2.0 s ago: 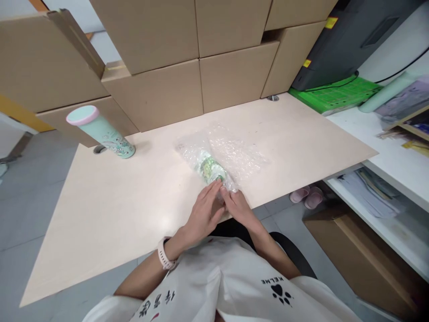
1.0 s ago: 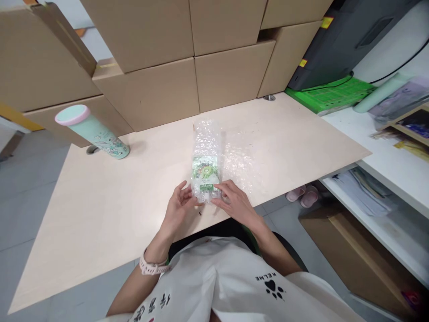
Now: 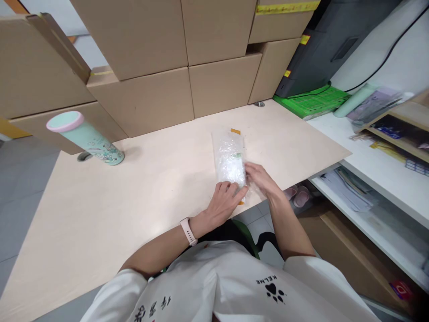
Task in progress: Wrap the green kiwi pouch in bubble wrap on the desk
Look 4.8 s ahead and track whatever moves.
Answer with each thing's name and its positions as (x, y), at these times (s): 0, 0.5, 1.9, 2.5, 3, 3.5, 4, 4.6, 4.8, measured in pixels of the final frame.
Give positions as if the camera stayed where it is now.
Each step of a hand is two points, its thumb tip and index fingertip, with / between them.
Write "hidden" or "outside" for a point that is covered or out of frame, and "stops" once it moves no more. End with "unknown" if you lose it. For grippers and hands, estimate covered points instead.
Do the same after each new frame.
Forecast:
green kiwi pouch: (233, 170) (224, 170) (224, 182) (225, 186) (222, 182) (225, 177) (228, 169) (219, 165) (219, 164)
clear bubble wrap sheet: (230, 164) (219, 162) (216, 169) (223, 175) (222, 175) (223, 175) (225, 177) (220, 171) (220, 168)
left hand: (234, 196)/(245, 186) (238, 202)/(241, 191) (237, 175)/(231, 173) (240, 181)/(243, 174) (223, 163)/(235, 158) (212, 165)/(223, 157) (218, 158)/(226, 160) (231, 181)/(222, 156) (230, 183)/(223, 158)
right hand: (242, 168)/(241, 175) (212, 148)/(215, 149) (236, 167)/(237, 168) (246, 178)/(250, 185) (219, 215)/(219, 191) (222, 221)/(222, 191) (230, 194)/(222, 176) (226, 185)/(219, 169) (224, 189)/(218, 168)

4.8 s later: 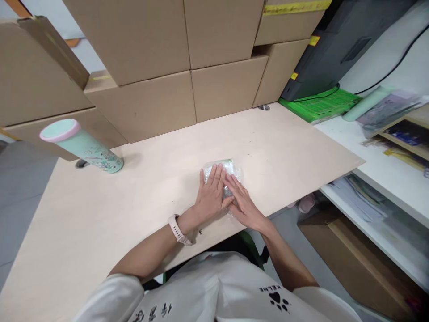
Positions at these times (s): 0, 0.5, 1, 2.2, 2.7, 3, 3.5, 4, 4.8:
green kiwi pouch: (223, 174) (220, 181) (223, 185) (209, 184) (203, 179) (208, 180) (185, 187) stops
clear bubble wrap sheet: (224, 179) (223, 185) (228, 188) (230, 178) (232, 174) stops
left hand: (235, 195)/(227, 168) (215, 186)/(210, 171) (208, 184)/(209, 180) (213, 195)/(213, 175) (187, 179)/(187, 164) (198, 182)/(196, 173) (173, 169)/(169, 163) (178, 176)/(172, 177) (174, 175)/(170, 178)
right hand: (229, 201)/(222, 179) (244, 191)/(240, 181) (222, 191)/(223, 182) (224, 217)/(214, 208) (263, 188)/(258, 183) (217, 193)/(218, 189) (196, 219)/(195, 198) (191, 214)/(188, 195) (196, 210)/(194, 201)

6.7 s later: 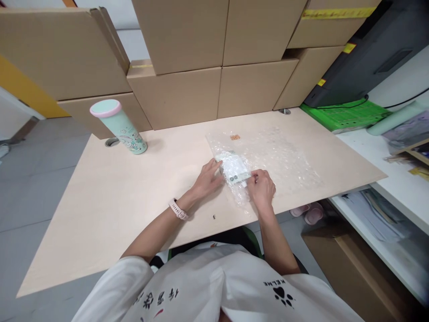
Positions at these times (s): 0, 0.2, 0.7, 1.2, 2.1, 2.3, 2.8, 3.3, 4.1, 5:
green kiwi pouch: (234, 167) (234, 167) (232, 169) (223, 172) (223, 176) (225, 179) (216, 182) (240, 175) (243, 174) (251, 164)
clear bubble wrap sheet: (258, 165) (258, 165) (258, 165) (238, 172) (236, 170) (236, 170) (232, 180) (242, 172) (243, 169) (255, 146)
left hand: (224, 177)/(222, 161) (228, 178)/(224, 163) (225, 170)/(222, 158) (238, 183)/(241, 170) (234, 177)/(236, 166) (211, 164)/(207, 155) (220, 174)/(212, 168) (256, 197)/(259, 180) (252, 182)/(254, 170) (251, 174)/(248, 161)
right hand: (254, 178)/(250, 174) (255, 175)/(254, 168) (228, 189)/(235, 168) (232, 184)/(227, 178) (243, 196)/(236, 190) (238, 197)/(236, 187) (232, 198)/(225, 192) (249, 185)/(242, 188) (258, 195)/(255, 185) (284, 174)/(255, 171)

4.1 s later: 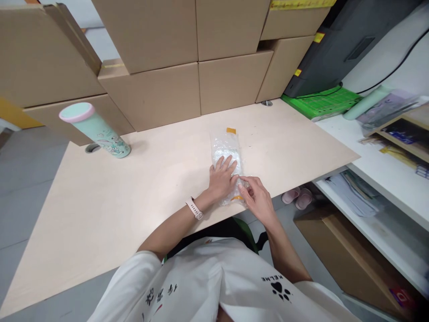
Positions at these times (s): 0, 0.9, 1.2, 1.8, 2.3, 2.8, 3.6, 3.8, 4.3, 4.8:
green kiwi pouch: (227, 168) (231, 158) (228, 158) (232, 182) (228, 169) (213, 169) (211, 167) (211, 168) (196, 172) (217, 168)
clear bubble wrap sheet: (227, 164) (234, 140) (229, 145) (233, 192) (229, 178) (215, 177) (212, 175) (212, 175) (202, 173) (226, 155)
left hand: (236, 175)/(238, 163) (229, 167)/(227, 155) (224, 163)/(218, 148) (227, 162)/(237, 151) (224, 154)/(225, 150) unknown
right hand: (241, 186)/(239, 177) (261, 164)/(237, 164) (226, 175)/(227, 165) (239, 203)/(235, 193) (230, 179)/(230, 172) (212, 179)/(218, 155) (210, 193)/(215, 157) (211, 188)/(217, 158) (211, 162)/(202, 162) (266, 154)/(255, 149)

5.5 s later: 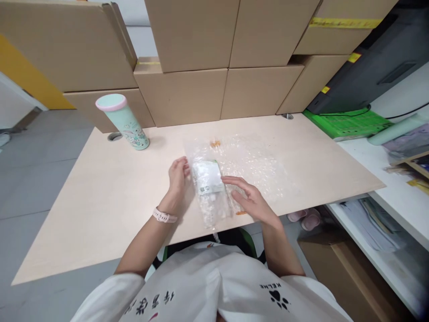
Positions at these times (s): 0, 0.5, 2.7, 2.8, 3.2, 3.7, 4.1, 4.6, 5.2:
green kiwi pouch: (208, 177) (208, 177) (204, 193) (204, 193) (207, 192) (238, 186) (239, 186) (239, 191) (239, 199)
clear bubble wrap sheet: (236, 176) (253, 172) (249, 175) (249, 175) (250, 175) (263, 171) (265, 171) (263, 176) (263, 181)
left hand: (189, 161)/(189, 160) (199, 170)/(198, 164) (190, 168)/(189, 172) unknown
right hand: (232, 193)/(222, 182) (249, 182)/(245, 178) (203, 214)/(206, 211) (206, 211)/(208, 208) (215, 211)/(212, 205) (248, 199)/(249, 211) (249, 206)/(248, 192) (256, 204)/(246, 198) (243, 212)/(240, 201)

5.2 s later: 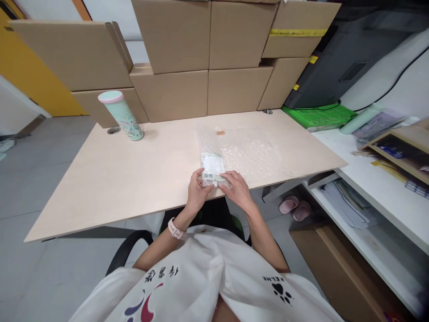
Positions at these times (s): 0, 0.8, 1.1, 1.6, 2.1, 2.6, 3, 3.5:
green kiwi pouch: (214, 168) (221, 161) (223, 161) (224, 160) (225, 160) (220, 161) (234, 160) (234, 159)
clear bubble wrap sheet: (236, 157) (236, 151) (237, 152) (236, 152) (234, 148) (225, 152) (232, 150) (229, 147)
left hand: (214, 184)/(204, 169) (218, 180)/(230, 171) (224, 183)/(234, 175) (228, 180)/(239, 173) (224, 174)/(224, 162) (225, 177)/(220, 161) (244, 180)/(251, 173) (244, 187)/(249, 178)
right hand: (221, 184)/(219, 176) (220, 179)/(221, 192) (224, 182)/(223, 185) (230, 181)/(234, 182) (234, 178)/(234, 167) (225, 183)/(220, 179) (237, 187)/(233, 185) (248, 178)/(244, 172)

